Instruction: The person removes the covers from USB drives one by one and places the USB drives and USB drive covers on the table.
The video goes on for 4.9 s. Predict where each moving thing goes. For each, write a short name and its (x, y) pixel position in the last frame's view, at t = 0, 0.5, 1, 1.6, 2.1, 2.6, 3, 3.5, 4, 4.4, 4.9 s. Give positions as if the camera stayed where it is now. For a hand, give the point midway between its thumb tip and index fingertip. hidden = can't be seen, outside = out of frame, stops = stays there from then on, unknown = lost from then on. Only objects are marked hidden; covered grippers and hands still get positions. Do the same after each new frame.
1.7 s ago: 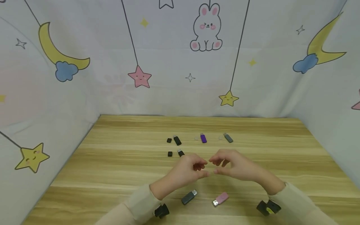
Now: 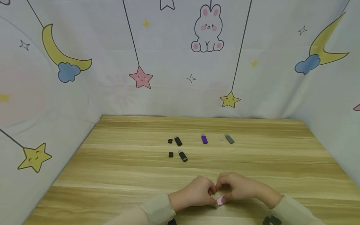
pink USB drive: (220, 201) (220, 198) (219, 197) (219, 196) (219, 189) (216, 183) (214, 184) (213, 187) (212, 190) (211, 193) (211, 195)
clear USB cap: (217, 203) (216, 200) (214, 198) (213, 196) (213, 187) (210, 182) (208, 184) (206, 187) (205, 189) (204, 192) (205, 195)
left hand: (212, 200) (212, 201) (211, 200) (211, 198) (210, 190) (209, 185) (207, 186) (205, 188) (205, 191) (204, 194) (203, 197)
right hand: (214, 195) (215, 196) (215, 195) (214, 195) (213, 188) (211, 183) (207, 181) (203, 187) (204, 190) (203, 195) (204, 197)

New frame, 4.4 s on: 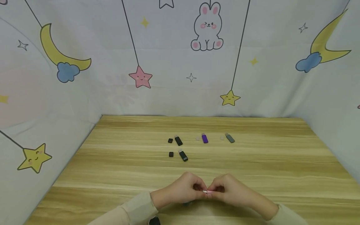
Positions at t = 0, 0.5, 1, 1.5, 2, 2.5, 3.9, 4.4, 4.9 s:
pink USB drive: (211, 193) (211, 195) (211, 194) (213, 183) (215, 168) (215, 154) (209, 152) stops
clear USB cap: (205, 192) (205, 194) (205, 194) (202, 184) (201, 169) (201, 157) hidden hidden hidden
left hand: (204, 194) (204, 197) (202, 195) (201, 185) (199, 170) (199, 156) (198, 150) stops
right hand: (203, 195) (204, 197) (203, 195) (207, 184) (210, 167) (210, 154) (203, 149) stops

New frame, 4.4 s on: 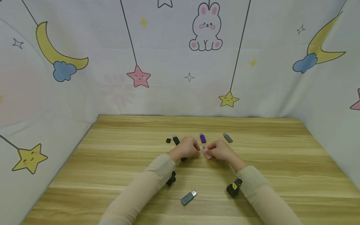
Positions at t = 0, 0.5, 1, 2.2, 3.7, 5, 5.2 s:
left hand: (196, 152) (197, 152) (197, 151) (197, 150) (187, 186) (187, 193) (187, 194)
right hand: (202, 150) (202, 151) (202, 150) (203, 147) (190, 187) (190, 192) (190, 192)

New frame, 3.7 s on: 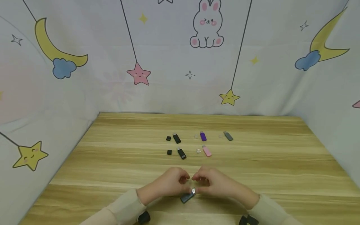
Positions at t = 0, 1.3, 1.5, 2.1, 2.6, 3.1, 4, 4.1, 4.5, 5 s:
gray USB drive: (187, 197) (188, 196) (188, 196) (189, 194) (192, 187) (194, 181) (196, 179) stops
clear USB cap: (193, 191) (193, 191) (193, 191) (193, 189) (195, 183) (196, 175) stops
left hand: (187, 184) (188, 191) (188, 191) (188, 192) (190, 188) (193, 181) (193, 178) stops
right hand: (191, 184) (190, 189) (191, 189) (190, 188) (191, 182) (191, 174) stops

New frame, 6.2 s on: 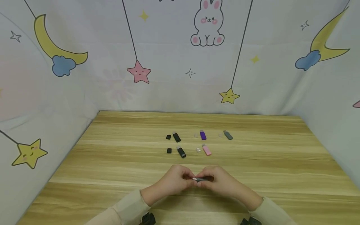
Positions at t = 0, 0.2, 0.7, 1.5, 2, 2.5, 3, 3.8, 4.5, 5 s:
gray USB drive: (201, 179) (202, 180) (203, 181) (203, 183) (205, 181) (213, 169) (222, 152) (235, 139) stops
clear USB cap: (194, 179) (194, 179) (195, 181) (197, 182) (195, 180) (197, 170) (202, 155) (214, 137) (220, 134) (222, 135)
left hand: (194, 181) (194, 181) (194, 184) (195, 185) (195, 183) (195, 171) (201, 156) (212, 138) (218, 135) (219, 136)
right hand: (192, 181) (193, 182) (193, 184) (195, 186) (195, 183) (204, 171) (215, 153) (226, 138) (228, 133) (228, 137)

